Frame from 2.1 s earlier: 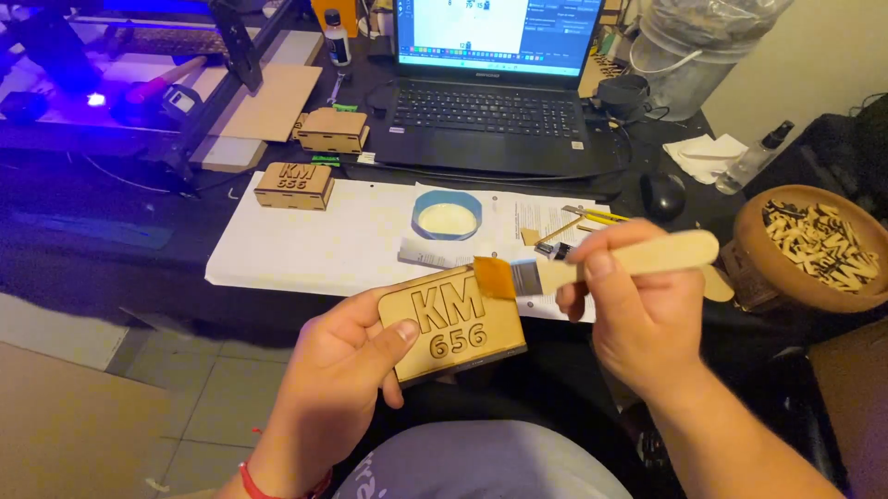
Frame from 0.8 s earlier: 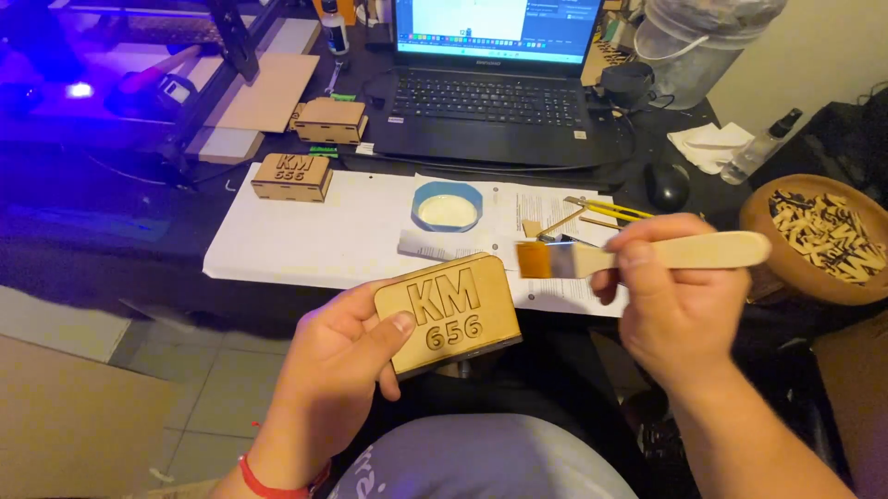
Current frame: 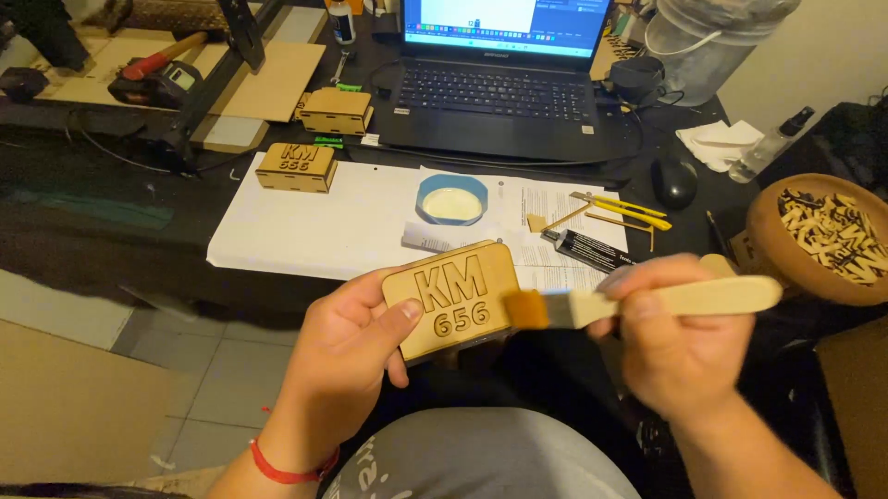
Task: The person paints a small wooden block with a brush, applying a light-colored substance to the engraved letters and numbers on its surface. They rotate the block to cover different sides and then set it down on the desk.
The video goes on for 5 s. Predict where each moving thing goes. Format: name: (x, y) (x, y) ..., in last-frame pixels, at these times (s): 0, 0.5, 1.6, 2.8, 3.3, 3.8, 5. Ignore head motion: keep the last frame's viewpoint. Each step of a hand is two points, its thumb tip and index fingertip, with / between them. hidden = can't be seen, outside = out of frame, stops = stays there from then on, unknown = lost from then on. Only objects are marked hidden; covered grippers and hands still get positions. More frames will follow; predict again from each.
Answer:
wooden box engraved KM 656: (452, 301) (467, 294) (495, 285) (435, 289) (450, 288) (444, 290) (374, 270)
flat paintbrush with wooden handle: (640, 302) (627, 309) (579, 286) (594, 358) (598, 329) (600, 331) (567, 201)
left hand: (411, 305)/(441, 281) (429, 315)/(437, 290) (472, 327)/(489, 293) (445, 324)/(461, 291) (459, 324)/(457, 412) (455, 321)/(459, 409) (388, 288)/(408, 292)
right hand: (633, 288)/(615, 285) (639, 330)/(638, 300) (542, 307)/(580, 294) (597, 362)/(588, 344) (600, 318)/(580, 313) (592, 314)/(575, 313) (550, 187)/(549, 247)

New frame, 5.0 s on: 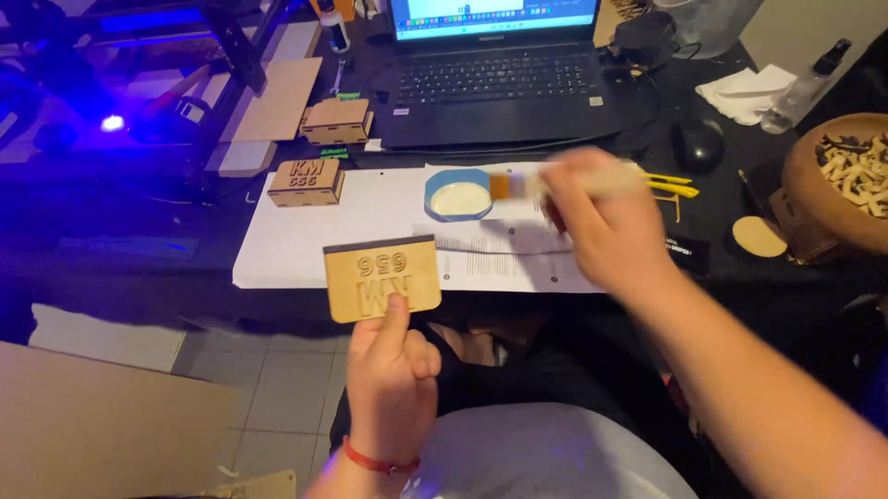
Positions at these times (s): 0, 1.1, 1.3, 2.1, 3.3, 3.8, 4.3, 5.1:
wooden box engraved KM 656: (382, 279) (363, 276) (368, 274) (401, 262) (402, 267) (409, 268) (402, 270) (414, 273)
flat paintbrush with wooden handle: (569, 184) (510, 134) (541, 145) (557, 248) (549, 286) (553, 281) (595, 282) (595, 250)
left hand: (397, 295)/(418, 296) (377, 297)/(386, 289) (386, 292)/(406, 282) (424, 288)/(441, 276) (426, 296)/(447, 284) (429, 297)/(439, 268) (422, 299)/(436, 273) (435, 303)/(442, 269)
right hand: (548, 172)/(556, 234) (510, 126)/(499, 146) (551, 130)/(543, 136) (559, 234)/(545, 237) (549, 275)/(538, 276) (547, 270)/(536, 275) (582, 275)/(572, 271) (583, 233)/(573, 240)

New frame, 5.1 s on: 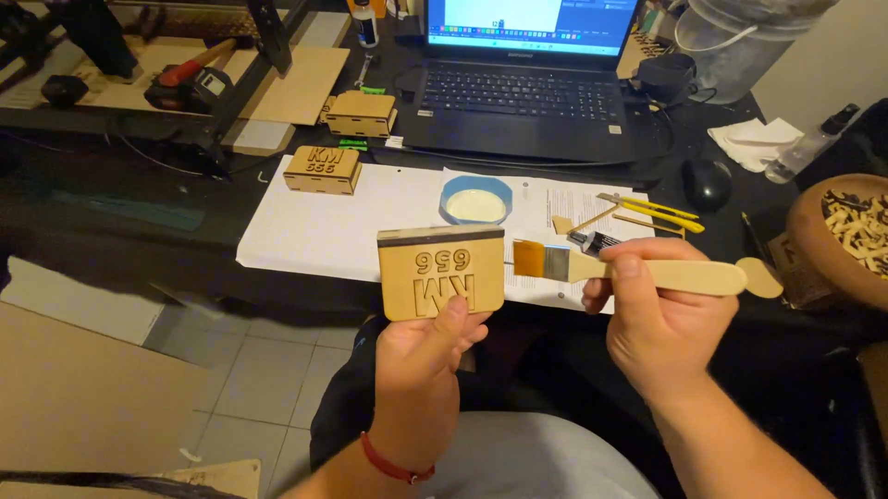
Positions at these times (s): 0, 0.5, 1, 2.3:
wooden box engraved KM 656: (441, 272) (457, 272) (478, 287) (481, 300)
flat paintbrush with wooden handle: (627, 270) (604, 281) (619, 288) (599, 347)
left hand: (462, 303)/(466, 271) (473, 302)/(482, 281) (480, 317)/(486, 339) (477, 329)/(487, 323)
right hand: (618, 253)/(605, 259) (600, 261)/(589, 265) (605, 295)/(585, 275) (584, 356)/(579, 348)

